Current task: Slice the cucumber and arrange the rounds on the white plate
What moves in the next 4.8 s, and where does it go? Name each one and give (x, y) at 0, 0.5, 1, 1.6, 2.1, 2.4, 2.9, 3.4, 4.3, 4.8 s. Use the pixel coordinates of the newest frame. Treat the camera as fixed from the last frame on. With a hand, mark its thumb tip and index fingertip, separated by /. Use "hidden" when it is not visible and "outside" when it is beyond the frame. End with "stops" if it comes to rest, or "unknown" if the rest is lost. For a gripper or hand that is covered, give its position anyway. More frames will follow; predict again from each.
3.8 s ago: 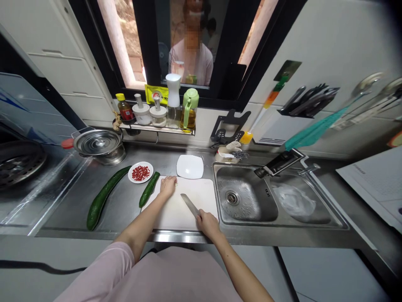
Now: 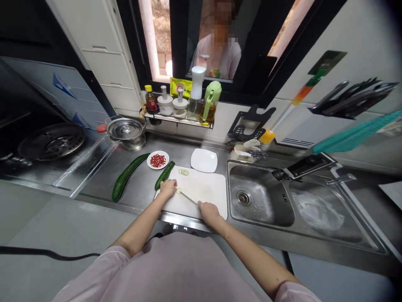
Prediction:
thin cucumber round: (179, 190) (179, 190) (179, 190) (178, 191) hidden hidden hidden (169, 192) hidden hidden
left hand: (175, 189)/(176, 187) (175, 188)/(176, 187) (175, 188)/(176, 187) (178, 190)/(176, 189) (177, 190)/(177, 189) (176, 190)/(177, 188) (177, 190)/(178, 189) (169, 192)/(168, 190) (175, 183)/(176, 181) (185, 173)/(186, 169)

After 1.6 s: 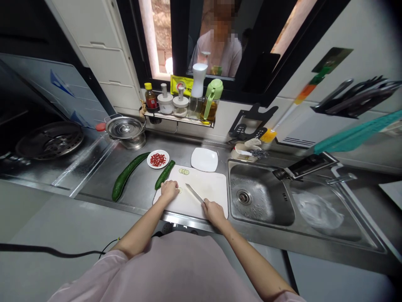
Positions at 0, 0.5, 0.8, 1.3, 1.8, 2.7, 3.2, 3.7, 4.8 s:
thin cucumber round: (179, 190) hidden hidden hidden (169, 192) hidden hidden hidden hidden
thin cucumber round: (187, 172) (187, 172) (187, 172) (187, 172) (187, 172) (187, 172) (188, 172) (188, 172) (182, 191)
left hand: (178, 189)/(177, 188) (177, 189)/(178, 189) (177, 190)/(178, 187) (177, 189)/(178, 189) (169, 191)/(168, 190) (176, 182)/(176, 180) (186, 172)/(187, 168) (186, 172)/(188, 171) (180, 190)/(181, 189)

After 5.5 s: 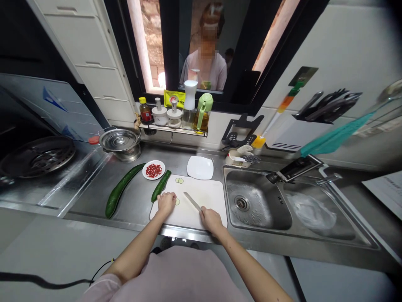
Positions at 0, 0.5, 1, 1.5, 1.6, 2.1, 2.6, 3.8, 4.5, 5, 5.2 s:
kitchen knife: (195, 204) (192, 207) (190, 210) (189, 210) (189, 210) (189, 209) (188, 208) (193, 213) (196, 206) stops
right hand: (202, 212)/(202, 213) (200, 215)/(201, 215) (197, 217)/(199, 217) (199, 217)/(197, 217) (200, 217)/(197, 217) (199, 216)/(197, 216) (199, 215)/(196, 215) (204, 220)/(202, 220) (203, 214)/(205, 215) stops

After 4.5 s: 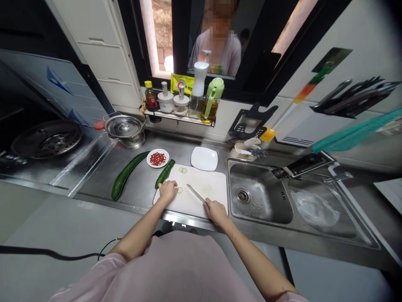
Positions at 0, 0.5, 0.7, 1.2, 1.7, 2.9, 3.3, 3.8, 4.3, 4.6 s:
thin cucumber round: (180, 190) (180, 190) (180, 189) (173, 190) (168, 193) hidden hidden hidden hidden hidden
thin cucumber round: (184, 170) (184, 170) (184, 170) (184, 170) (184, 170) (184, 170) (186, 170) (186, 170) (183, 180) (180, 189)
left hand: (177, 188)/(176, 187) (179, 189)/(177, 188) (178, 189)/(177, 189) (174, 189)/(172, 188) (165, 191)/(164, 191) (182, 171)/(183, 168) (184, 170)/(185, 169) (184, 170)/(186, 170) (179, 178)/(181, 178) (178, 185)/(180, 186)

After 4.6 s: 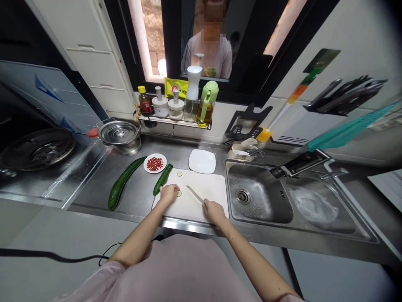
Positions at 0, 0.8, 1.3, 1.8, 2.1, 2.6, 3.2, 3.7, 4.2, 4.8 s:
kitchen knife: (197, 196) (191, 202) (191, 202) (191, 202) (191, 201) (189, 201) (189, 200) (193, 203) (196, 204) (201, 195)
right hand: (205, 205)/(205, 205) (200, 209)/(200, 211) (199, 210)/(200, 210) (199, 210)/(199, 210) (201, 209)/(200, 209) (201, 207)/(198, 207) (200, 207)/(197, 207) (203, 210)/(201, 210) (204, 210)/(205, 211) (208, 204)/(209, 205)

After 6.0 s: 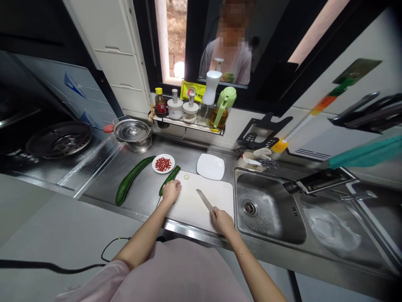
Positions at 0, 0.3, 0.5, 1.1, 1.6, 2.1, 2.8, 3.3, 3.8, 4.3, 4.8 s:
kitchen knife: (207, 203) (207, 203) (207, 202) (207, 203) (207, 202) (207, 202) (206, 202) (206, 203) (200, 208) stops
thin cucumber round: (187, 176) (187, 176) (187, 177) (188, 176) (190, 181) (188, 197) stops
left hand: (179, 185)/(180, 184) (186, 178)/(187, 174) (186, 177)/(186, 174) (186, 176)/(186, 176) (188, 178)/(189, 178) (186, 194)/(188, 193) (183, 193)/(186, 193) (181, 192)/(183, 191) stops

